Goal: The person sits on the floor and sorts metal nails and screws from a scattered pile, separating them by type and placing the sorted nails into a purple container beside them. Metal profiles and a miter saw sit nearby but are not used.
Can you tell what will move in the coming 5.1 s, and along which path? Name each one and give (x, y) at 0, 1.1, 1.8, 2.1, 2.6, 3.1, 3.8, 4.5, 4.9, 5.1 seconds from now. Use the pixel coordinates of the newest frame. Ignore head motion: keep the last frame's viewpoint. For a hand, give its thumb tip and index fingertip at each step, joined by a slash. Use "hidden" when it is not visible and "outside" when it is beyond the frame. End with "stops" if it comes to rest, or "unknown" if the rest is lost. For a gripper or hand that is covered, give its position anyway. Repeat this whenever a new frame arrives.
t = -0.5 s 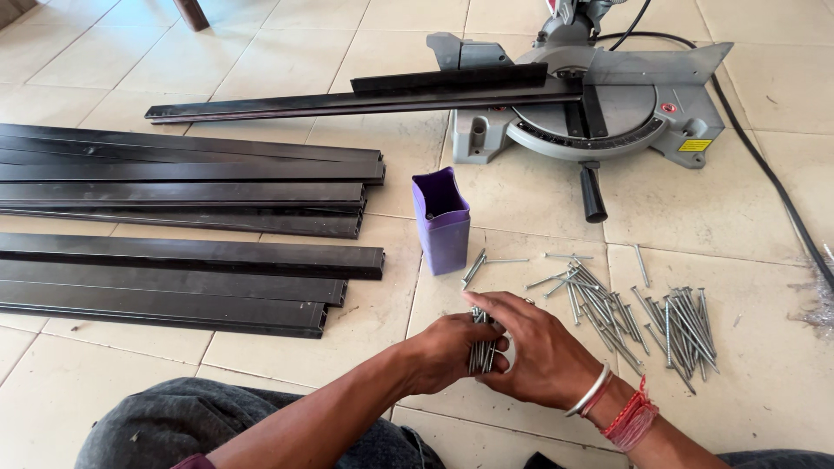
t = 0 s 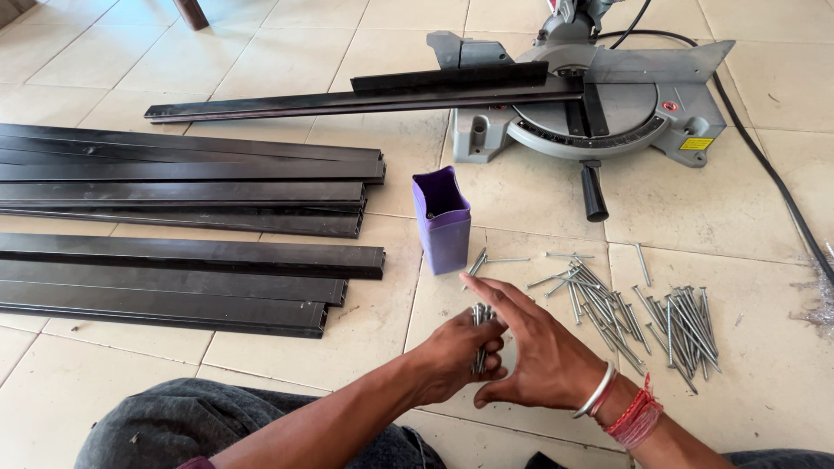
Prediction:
bunch of metal nails: (482, 339) (509, 310) (472, 173) (449, 210) (442, 204) stops
small bunch of thin metal nails: hidden hidden hidden hidden hidden hidden hidden hidden (458, 325) (466, 291)
left hand: (498, 323)/(495, 330) (523, 344)/(500, 285) (456, 242)/(423, 177) (459, 244)/(429, 175) (447, 250)/(404, 197) (471, 335)/(448, 321) (542, 304)/(529, 264) (501, 325)/(498, 302) (450, 333)/(462, 341) (472, 307)/(469, 317)
right hand: (473, 407)/(462, 271) (508, 316)/(504, 306) (474, 174)/(466, 161) (442, 197)/(439, 173) (646, 272)/(649, 264) (578, 292)/(574, 273) (611, 282)/(610, 275) (595, 267)/(586, 267) (573, 261)/(568, 255) (555, 261)/(558, 258)

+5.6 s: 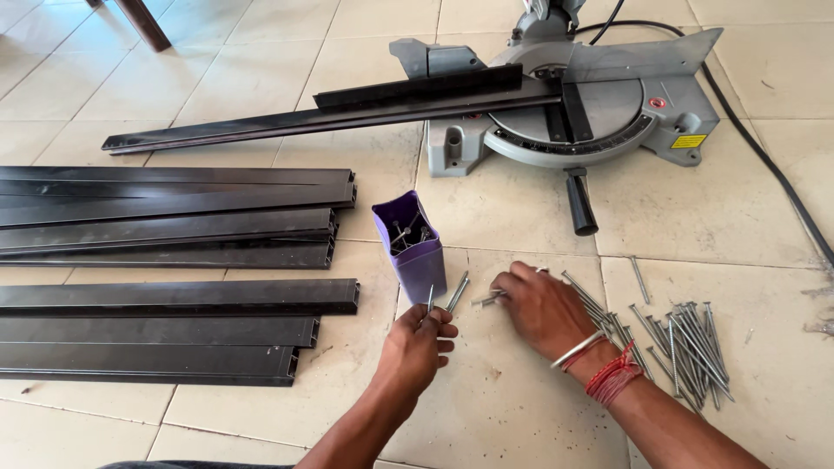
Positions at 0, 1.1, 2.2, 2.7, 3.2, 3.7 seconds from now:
small bunch of thin metal nails: (429, 307) (471, 356) (434, 336) (471, 358) (481, 356) (486, 356)
left hand: (435, 317)/(449, 322) (449, 315)/(492, 347) (443, 318)/(456, 329) (462, 314)/(494, 343) (473, 327)/(503, 332) (470, 327)/(500, 337)
right hand: (500, 297)/(500, 291) (479, 322)/(497, 350) (499, 351)/(497, 350) (490, 322)/(483, 301) (484, 341)/(492, 330) (489, 347)/(492, 331)

